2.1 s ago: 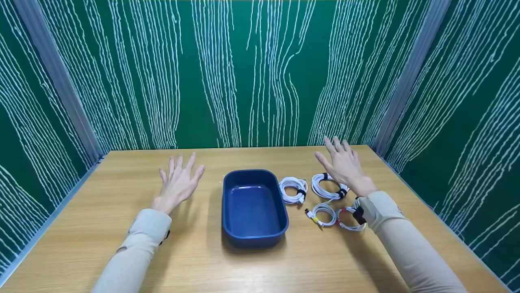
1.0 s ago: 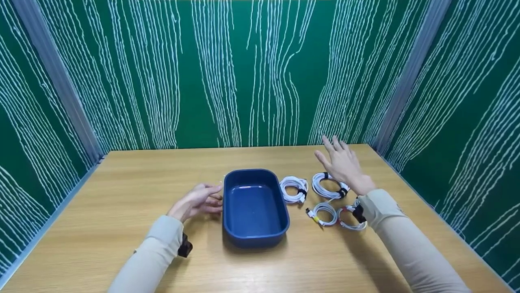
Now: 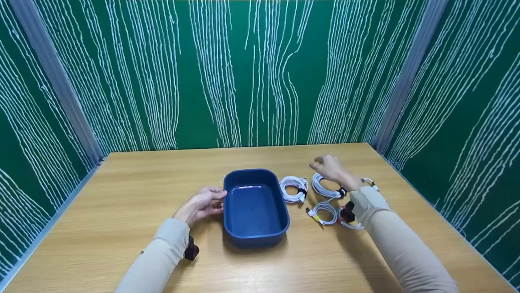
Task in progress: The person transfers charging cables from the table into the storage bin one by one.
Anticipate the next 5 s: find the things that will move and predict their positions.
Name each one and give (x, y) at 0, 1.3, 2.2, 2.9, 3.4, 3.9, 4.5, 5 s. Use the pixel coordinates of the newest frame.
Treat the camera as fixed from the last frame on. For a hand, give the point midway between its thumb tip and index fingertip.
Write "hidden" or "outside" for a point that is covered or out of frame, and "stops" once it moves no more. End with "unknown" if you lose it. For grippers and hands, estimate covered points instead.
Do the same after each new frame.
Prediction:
thick white coiled cable with one black strap: (294, 190) (293, 190) (295, 186) (299, 180) (297, 175) (292, 172) (289, 170) (287, 168)
right hand: (322, 160) (309, 190) (312, 182) (317, 175) (315, 170) (310, 168) (308, 165) (305, 164)

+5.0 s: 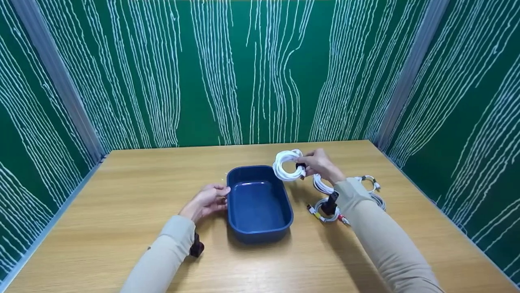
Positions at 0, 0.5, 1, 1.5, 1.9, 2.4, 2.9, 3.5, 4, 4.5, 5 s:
thick white coiled cable with one black strap: (289, 165) (284, 165) (275, 165) (266, 168) (260, 171) (255, 173) (251, 176) (250, 180) (252, 193) stops
right hand: (307, 161) (301, 161) (292, 161) (283, 163) (277, 165) (272, 168) (268, 171) (266, 175) (269, 169) (298, 154) (328, 154)

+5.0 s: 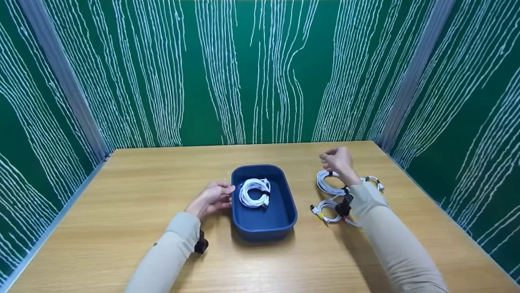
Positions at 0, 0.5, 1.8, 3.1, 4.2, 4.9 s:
large white coiled cable with two black straps: (335, 182) (335, 182) (335, 182) (334, 180) (330, 174) (321, 171)
right hand: (331, 154) (351, 165) (357, 182) (357, 180) (353, 174) (344, 169)

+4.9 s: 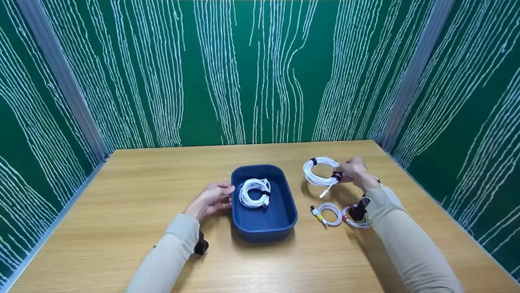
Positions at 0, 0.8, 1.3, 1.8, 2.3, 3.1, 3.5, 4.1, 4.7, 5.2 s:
large white coiled cable with two black straps: (322, 171) (314, 170) (306, 170) (296, 171) (287, 173) (274, 178) (269, 182) (265, 186) (263, 189) (261, 192)
right hand: (344, 169) (338, 165) (330, 164) (319, 164) (310, 165) (298, 169) (291, 173) (286, 177) (284, 179) (281, 181)

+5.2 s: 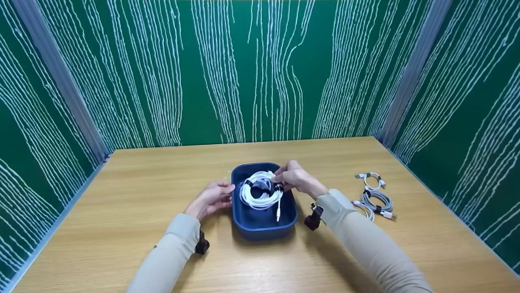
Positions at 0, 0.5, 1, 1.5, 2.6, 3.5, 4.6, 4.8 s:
large white coiled cable with two black straps: (262, 190) (261, 192) (260, 194) (262, 202) stops
small white coiled cable with yellow tie: (329, 212) (329, 212) (329, 212) (329, 212) (329, 212) (329, 213) (323, 200) (323, 196)
right hand: (282, 178) (282, 180) (280, 181) (277, 179) (326, 182) (337, 204) (337, 193) (336, 189)

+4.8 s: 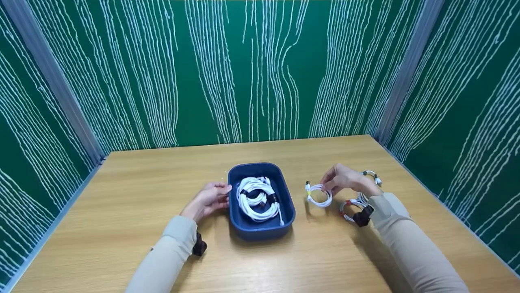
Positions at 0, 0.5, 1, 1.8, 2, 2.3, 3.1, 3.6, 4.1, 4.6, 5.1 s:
small white coiled cable with yellow tie: (319, 195) (313, 187) (301, 184) (287, 188) (283, 190) (278, 190) (263, 203) stops
right hand: (332, 187) (326, 180) (314, 177) (299, 180) (295, 181) (290, 181) (284, 175) (318, 169) (345, 179) (356, 192) (357, 202)

